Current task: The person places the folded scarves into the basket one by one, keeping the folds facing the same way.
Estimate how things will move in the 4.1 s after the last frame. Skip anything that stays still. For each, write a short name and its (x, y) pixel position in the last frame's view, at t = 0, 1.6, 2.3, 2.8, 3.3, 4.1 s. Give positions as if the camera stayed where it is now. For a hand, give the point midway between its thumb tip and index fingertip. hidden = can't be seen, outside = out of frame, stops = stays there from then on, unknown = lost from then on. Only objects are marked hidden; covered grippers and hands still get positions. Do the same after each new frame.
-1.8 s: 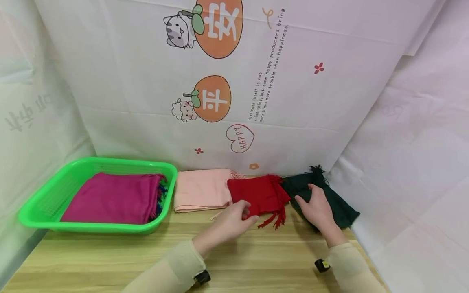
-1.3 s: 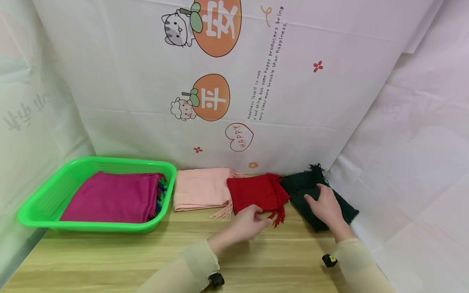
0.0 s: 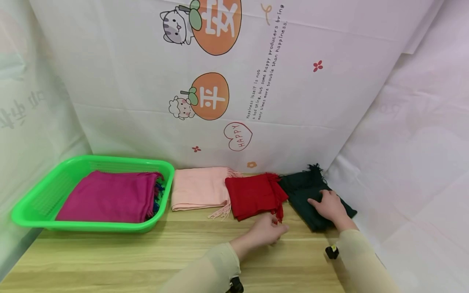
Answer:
dark green folded scarf: (317, 197) (316, 201) (307, 209) (305, 210) (304, 211) (305, 226)
right hand: (320, 196) (323, 199) (316, 213) (307, 182) (306, 190) (313, 205)

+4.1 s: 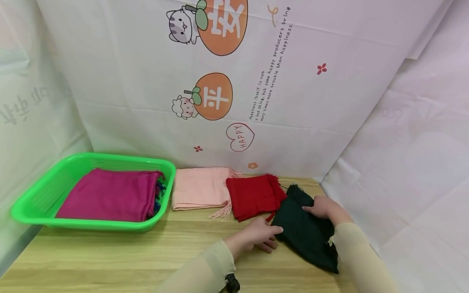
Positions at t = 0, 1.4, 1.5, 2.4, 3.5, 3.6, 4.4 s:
dark green folded scarf: (306, 228) (305, 235) (305, 235) (305, 238) (302, 241) (302, 240) (292, 238)
left hand: (283, 228) (290, 236) (290, 236) (284, 227) (280, 227) (280, 226) (270, 217)
right hand: (314, 207) (316, 213) (316, 212) (314, 213) (309, 218) (308, 218) (303, 217)

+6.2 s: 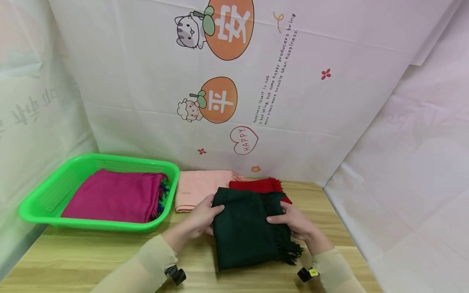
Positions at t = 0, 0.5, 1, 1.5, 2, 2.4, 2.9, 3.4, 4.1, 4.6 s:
dark green folded scarf: (252, 227) (242, 221) (234, 214) (221, 208) (209, 203) (198, 199) (185, 197) (168, 195) (154, 193) (141, 192)
left hand: (228, 201) (220, 197) (213, 193) (202, 183) (188, 176) (179, 173) (165, 171) (152, 168) (135, 164) (124, 163)
right hand: (276, 210) (266, 206) (258, 200) (248, 194) (237, 190) (227, 188) (214, 187) (202, 185) (193, 181) (182, 180)

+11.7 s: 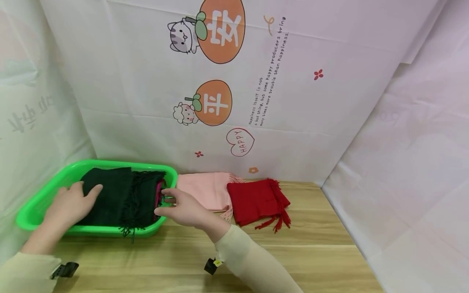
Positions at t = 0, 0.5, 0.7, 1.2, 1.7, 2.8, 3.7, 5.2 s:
left hand: (93, 183) (117, 184) (129, 184) (152, 185) (169, 184) (214, 192) (233, 196) (241, 205)
right hand: (163, 200) (180, 202) (187, 202) (204, 200) (223, 192) (262, 188) (280, 189) (281, 195)

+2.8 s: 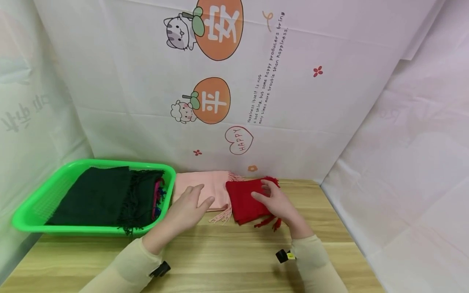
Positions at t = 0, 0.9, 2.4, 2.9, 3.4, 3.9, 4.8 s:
left hand: (212, 191) (232, 195) (240, 203) (240, 203) (241, 205) (246, 204) (252, 209)
right hand: (261, 187) (280, 187) (280, 193) (280, 195) (282, 201) (288, 206) (284, 198)

